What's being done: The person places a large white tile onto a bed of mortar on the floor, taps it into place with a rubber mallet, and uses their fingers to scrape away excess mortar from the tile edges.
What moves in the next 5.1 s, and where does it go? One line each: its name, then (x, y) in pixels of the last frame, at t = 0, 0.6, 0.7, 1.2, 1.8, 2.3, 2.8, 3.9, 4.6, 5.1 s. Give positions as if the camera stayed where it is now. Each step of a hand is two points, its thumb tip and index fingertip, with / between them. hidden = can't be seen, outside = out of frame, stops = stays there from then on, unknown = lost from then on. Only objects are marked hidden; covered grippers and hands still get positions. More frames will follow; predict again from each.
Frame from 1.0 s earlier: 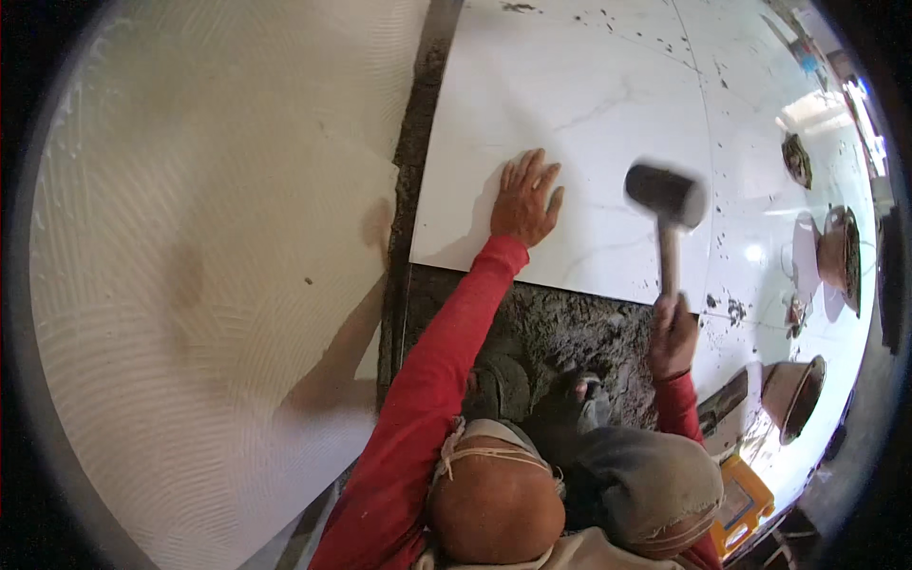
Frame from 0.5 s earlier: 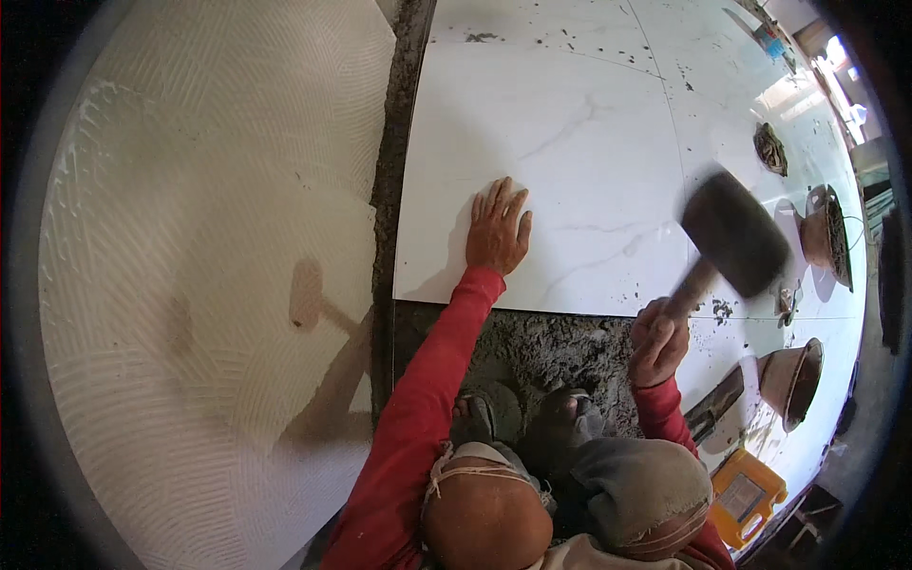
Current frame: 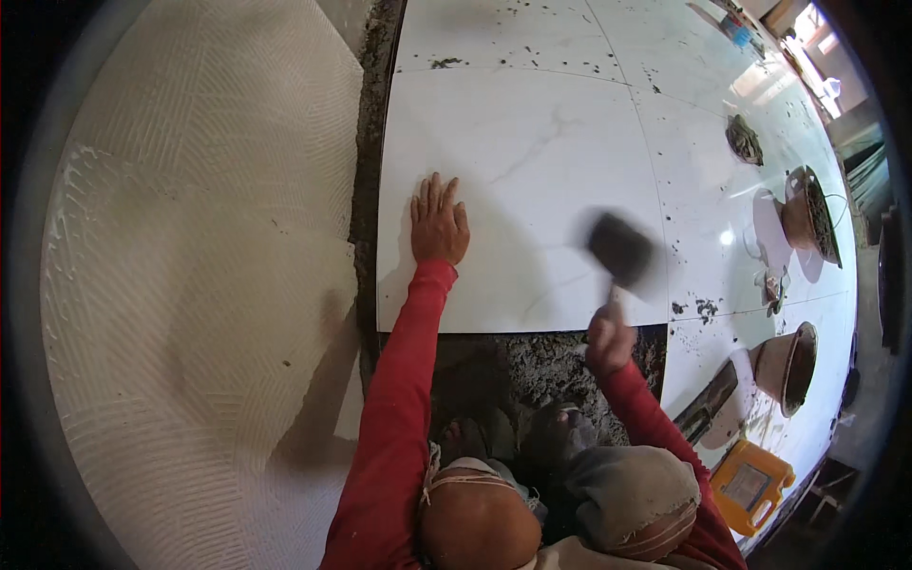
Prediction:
black rubber mallet with wooden handle: (617, 266) (590, 170) (638, 244) (521, 226) (587, 130) (485, 187) (476, 119) (472, 146) (475, 167) (476, 109)
left hand: (458, 204)/(452, 179) (459, 204)/(455, 178) (455, 201)/(450, 174) (440, 191)/(426, 163) (419, 222)/(402, 194) stops
right hand: (595, 310)/(601, 292) (594, 277)/(595, 282) (593, 288)/(590, 287) (543, 278)/(561, 277) (568, 230)/(570, 233) (513, 226)/(525, 220) (517, 199)/(532, 202) (502, 203)/(520, 205) (503, 219)/(515, 217) (509, 210)/(522, 213)

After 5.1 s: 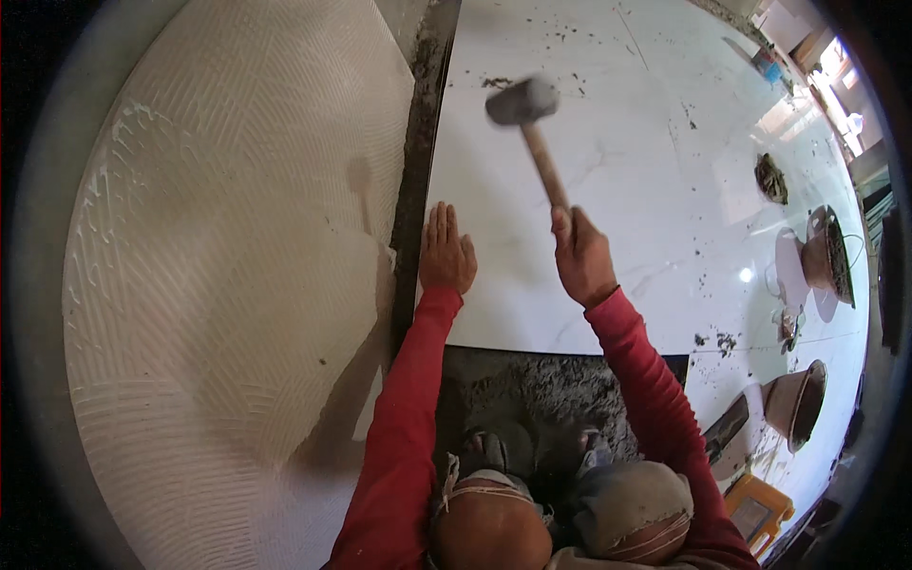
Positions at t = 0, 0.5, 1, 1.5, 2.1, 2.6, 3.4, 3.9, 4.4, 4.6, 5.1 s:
black rubber mallet with wooden handle: (532, 133) (636, 129) (651, 241) (565, 283) (637, 247) (655, 330) (641, 326) (738, 344) (752, 365) stops
left hand: (464, 237)/(449, 208) (478, 262)/(461, 231) (481, 263)/(462, 231) (473, 260)/(461, 229) (498, 261)/(485, 231) (516, 272)/(506, 239) unknown
right hand: (555, 233)/(566, 237) (612, 250)/(609, 256) (588, 294)/(592, 285) (582, 337)/(595, 333) (640, 354)/(646, 351) (645, 369)/(651, 365) (640, 366)/(646, 362) (723, 382)/(715, 391) (681, 358)/(674, 352) (682, 361)/(675, 354) (688, 353)/(679, 355)

